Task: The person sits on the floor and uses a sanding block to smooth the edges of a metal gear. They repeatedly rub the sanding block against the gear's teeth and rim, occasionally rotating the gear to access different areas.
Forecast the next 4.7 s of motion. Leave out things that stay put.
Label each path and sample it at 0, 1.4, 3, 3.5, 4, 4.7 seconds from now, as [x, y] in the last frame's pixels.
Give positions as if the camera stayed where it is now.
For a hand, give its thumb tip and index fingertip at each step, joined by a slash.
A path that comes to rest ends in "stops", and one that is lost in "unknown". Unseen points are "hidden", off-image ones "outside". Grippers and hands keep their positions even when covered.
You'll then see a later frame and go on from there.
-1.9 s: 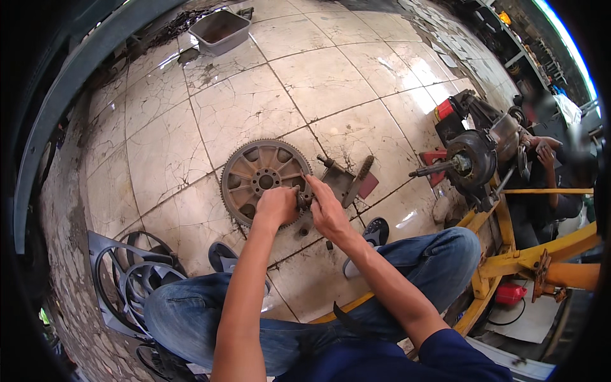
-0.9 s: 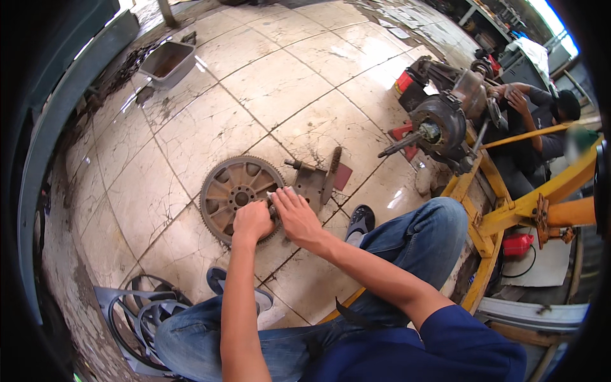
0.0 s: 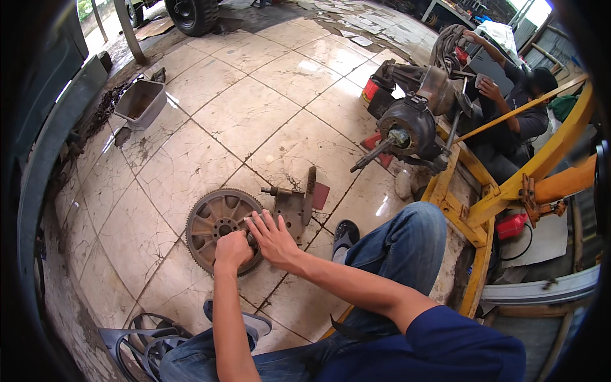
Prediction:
rusty metal shaft with lever: [251, 239] [252, 243] [259, 242] [260, 238] [264, 238] [258, 241]

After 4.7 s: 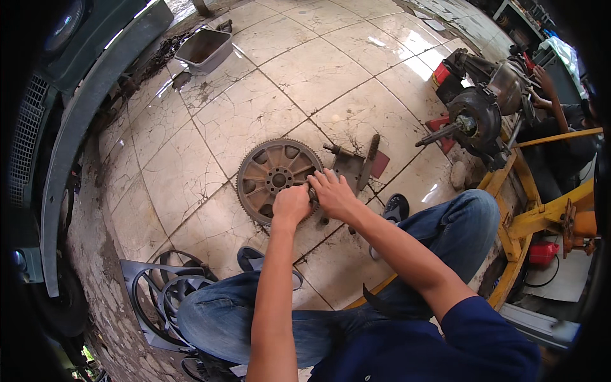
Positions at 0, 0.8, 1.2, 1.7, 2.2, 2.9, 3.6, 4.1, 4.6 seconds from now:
red sandpaper with pale backing: [317, 176] [327, 175] [328, 178] [312, 170] [308, 168] [315, 165] [319, 174] [351, 179] [320, 186]
left hand: [303, 199]/[305, 192] [299, 197]/[299, 188] [298, 198]/[300, 189] [296, 193]/[298, 185] [296, 192]/[298, 184] [296, 193]/[301, 181] [298, 196]/[300, 183] [301, 199]/[304, 181] [298, 200]/[301, 172]
right hand: [321, 199]/[312, 175] [316, 200]/[309, 175] [318, 198]/[309, 174] [317, 192]/[307, 168] [319, 187]/[307, 164] [333, 179]/[317, 158] [338, 189]/[323, 167] [354, 195]/[358, 170] [331, 175]/[318, 175]

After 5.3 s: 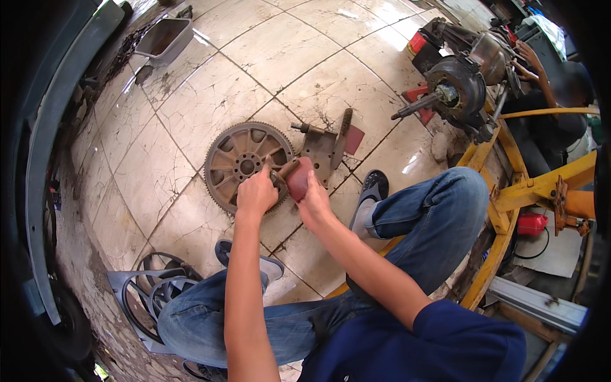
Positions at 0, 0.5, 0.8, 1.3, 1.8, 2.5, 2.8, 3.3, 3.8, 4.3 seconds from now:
red sandpaper with pale backing: [299, 180] [296, 186] [299, 183] [294, 180] [305, 189] [326, 151] [294, 159] [286, 170] [282, 167] [280, 163]
left hand: [269, 188]/[268, 157] [276, 191]/[274, 160] [275, 191]/[274, 162] [274, 191]/[275, 163] [273, 194]/[279, 165] [279, 193]/[276, 170] [276, 187]/[272, 186] [276, 187]/[270, 187] [277, 189]/[272, 185] [272, 184]/[267, 181]
right hand: [314, 169]/[302, 167] [305, 170]/[289, 167] [312, 167]/[294, 165] [307, 171]/[292, 173] [318, 169]/[298, 168] [325, 165]/[322, 156] [297, 181]/[291, 158] [288, 190]/[281, 168] stops

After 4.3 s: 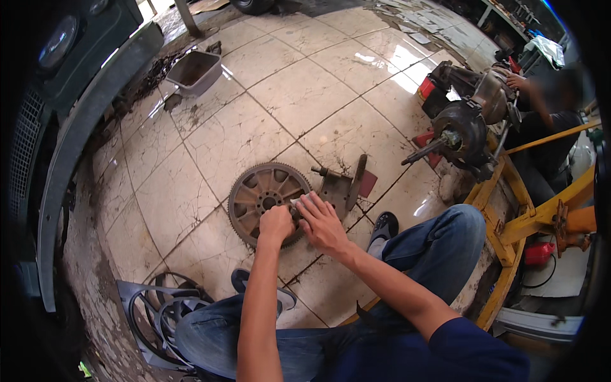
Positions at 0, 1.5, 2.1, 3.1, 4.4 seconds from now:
red sandpaper with pale backing: [299, 202] hidden [325, 192] [312, 199] [304, 207]
right hand: [303, 223]/[300, 203] [305, 204]/[307, 209] [330, 178]/[325, 188] [318, 210]/[312, 195] [317, 222]/[306, 201]

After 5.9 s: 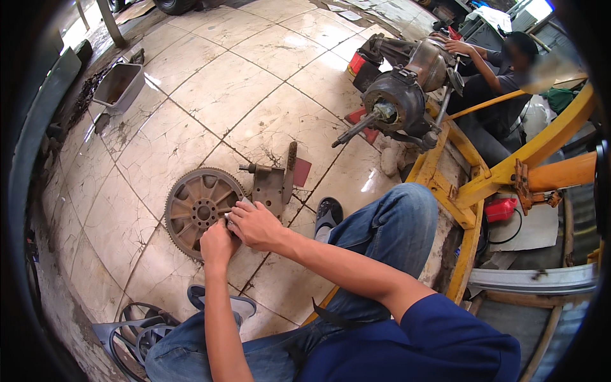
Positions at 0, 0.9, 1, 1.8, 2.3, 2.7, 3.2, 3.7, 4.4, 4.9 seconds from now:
red sandpaper with pale backing: [244, 204] hidden hidden hidden [240, 203] [239, 203] [232, 212] hidden hidden [231, 213]

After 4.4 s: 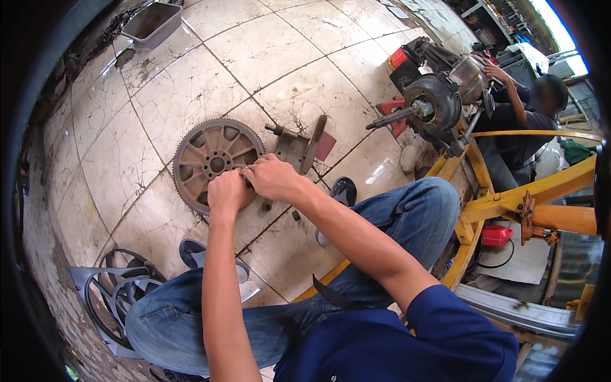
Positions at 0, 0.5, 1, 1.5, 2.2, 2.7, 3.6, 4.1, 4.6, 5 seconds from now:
red sandpaper with pale backing: hidden [254, 167] [296, 176] [271, 180] [268, 186] [267, 179] [268, 175] [303, 176] [281, 160] [271, 155]
rusty metal shaft with lever: [245, 176] [253, 175] [262, 171] [256, 177] stops
right hand: [251, 175]/[250, 173] [258, 181]/[256, 176] [305, 162]/[289, 166] [290, 166]/[272, 164] [283, 171]/[266, 170] [286, 165]/[268, 163] [288, 166]/[268, 163] [322, 168]/[306, 166] [279, 175]/[277, 157] [268, 184]/[259, 164]

